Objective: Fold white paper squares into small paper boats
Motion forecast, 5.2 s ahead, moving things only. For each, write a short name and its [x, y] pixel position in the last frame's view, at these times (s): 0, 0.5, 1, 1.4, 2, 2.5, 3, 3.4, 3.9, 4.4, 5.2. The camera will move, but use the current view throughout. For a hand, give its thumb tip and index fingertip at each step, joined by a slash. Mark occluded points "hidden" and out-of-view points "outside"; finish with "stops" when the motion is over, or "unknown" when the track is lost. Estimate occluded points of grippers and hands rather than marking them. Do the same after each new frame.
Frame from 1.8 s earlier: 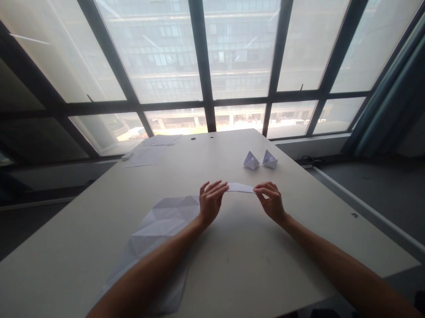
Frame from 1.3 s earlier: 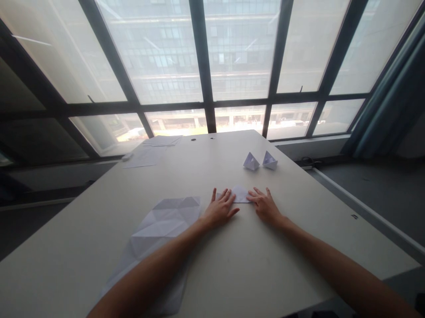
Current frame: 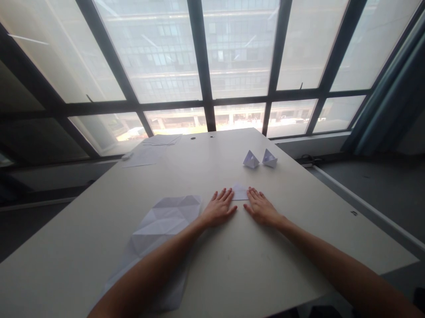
left hand: [237, 207]/[235, 192] [233, 205]/[233, 191] [233, 204]/[231, 190] [231, 203]/[230, 191] [234, 205]/[232, 192] [233, 205]/[240, 196] [241, 211]/[241, 194] [241, 210]/[240, 194] [238, 206]/[239, 194] [235, 203]/[233, 201] [232, 195]/[237, 187]
right hand: [245, 205]/[247, 192] [245, 204]/[249, 191] [246, 204]/[253, 190] [246, 204]/[253, 190] [246, 204]/[249, 191] [244, 207]/[238, 195] [242, 208]/[240, 194] [244, 205]/[246, 191] [246, 203]/[246, 192] [244, 207]/[239, 198] [252, 191]/[265, 172]

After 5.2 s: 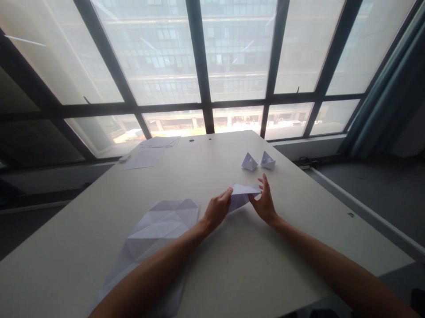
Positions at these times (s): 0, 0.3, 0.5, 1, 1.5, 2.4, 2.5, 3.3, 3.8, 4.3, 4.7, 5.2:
white folded origami paper: [241, 195] [241, 196] [241, 198] [239, 198] [240, 196] [235, 211] [236, 208] [241, 204] [242, 205] [244, 208] [243, 206] [242, 204]
left hand: [231, 197]/[235, 189] [230, 197]/[235, 188] [231, 199]/[235, 188] [229, 196]/[231, 187] [230, 199]/[233, 185] [231, 191]/[236, 197] [227, 189]/[234, 191] [240, 210]/[241, 206] [240, 213]/[240, 213] [242, 217]/[248, 213] [243, 218]/[249, 209] [239, 217]/[244, 210]
right hand: [250, 193]/[263, 174] [245, 197]/[247, 201] [245, 199]/[248, 208] [251, 196]/[245, 188] [254, 195]/[246, 186] [251, 206]/[241, 204] [251, 203]/[242, 200] [249, 200]/[245, 198] [242, 214]/[240, 198] [249, 202]/[241, 198] [245, 209]/[239, 199] [251, 203]/[245, 205]

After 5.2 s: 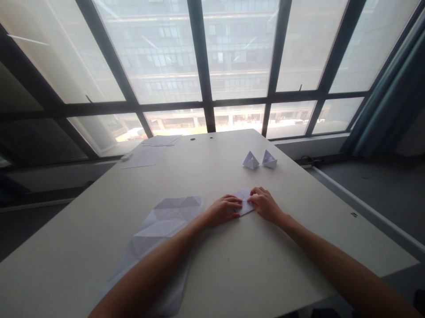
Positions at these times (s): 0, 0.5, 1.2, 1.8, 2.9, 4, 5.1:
white folded origami paper: [244, 202] [242, 201] [248, 192] [245, 200] [242, 201] [241, 202] [240, 205]
left hand: [240, 216]/[245, 209] [240, 210]/[238, 212] [233, 195]/[236, 184] [243, 214]/[249, 210] [241, 211]/[245, 209] [236, 204]/[241, 204] [239, 211]/[241, 196]
right hand: [253, 201]/[247, 203] [245, 209]/[242, 208] [254, 190]/[256, 196] [251, 201]/[250, 185] [248, 205]/[249, 208] [250, 210]/[243, 211] [242, 210]/[238, 197]

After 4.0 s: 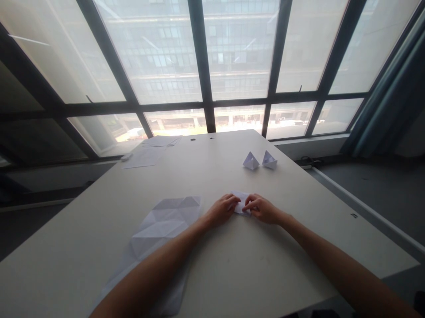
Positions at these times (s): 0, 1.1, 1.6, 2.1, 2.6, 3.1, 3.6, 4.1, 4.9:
left hand: [236, 205]/[241, 204] [239, 211]/[241, 197] [239, 210]/[235, 193] [240, 215]/[240, 196] [243, 219]/[245, 197] [242, 210]/[242, 194] [231, 201]/[232, 191] [239, 223]/[246, 211] [236, 200]/[240, 198]
right hand: [250, 211]/[242, 212] [242, 211]/[238, 198] [242, 209]/[243, 194] [242, 206]/[239, 194] [244, 204]/[240, 192] [243, 208]/[238, 196] [245, 207]/[242, 193] [244, 207]/[242, 194] [248, 201]/[248, 206]

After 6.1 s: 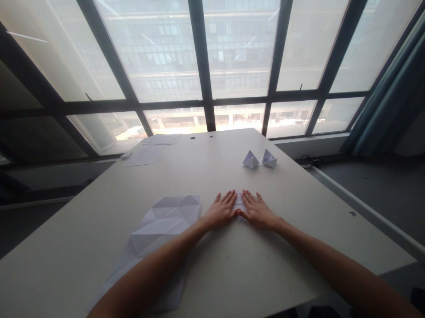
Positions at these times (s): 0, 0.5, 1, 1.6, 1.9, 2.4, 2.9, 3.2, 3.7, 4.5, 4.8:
left hand: [240, 210]/[238, 194] [234, 206]/[229, 191] [233, 199]/[236, 194] [240, 219]/[239, 196] [241, 218]/[240, 198] [238, 209]/[240, 200] [237, 200]/[237, 205] [234, 198]/[236, 196] [241, 212]/[246, 197] [236, 207]/[229, 193] [235, 206]/[232, 192]
right hand: [238, 211]/[240, 194] [245, 206]/[246, 192] [245, 204]/[245, 192] [244, 214]/[244, 193] [244, 216]/[243, 193] [244, 207]/[239, 202] [248, 197]/[248, 196] [247, 199]/[248, 185] [247, 204]/[241, 192] [248, 203]/[251, 191] [251, 197]/[249, 191]

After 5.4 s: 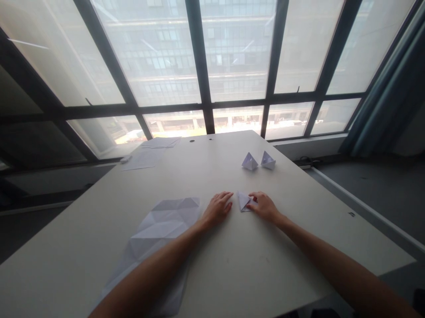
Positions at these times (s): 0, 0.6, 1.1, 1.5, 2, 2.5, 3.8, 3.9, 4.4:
left hand: [231, 203]/[235, 194] [239, 214]/[245, 205] [240, 213]/[245, 206] [239, 211]/[245, 202] [237, 202]/[243, 194] [240, 206]/[241, 189] [243, 208]/[247, 195] [243, 208]/[246, 195] [241, 204]/[243, 194]
right hand: [248, 205]/[248, 197] [248, 206]/[249, 199] [248, 206]/[248, 199] [247, 201]/[247, 198] [244, 199]/[236, 196] [248, 194]/[239, 191] [241, 203]/[242, 202] [241, 203]/[241, 202] [242, 202]/[240, 199]

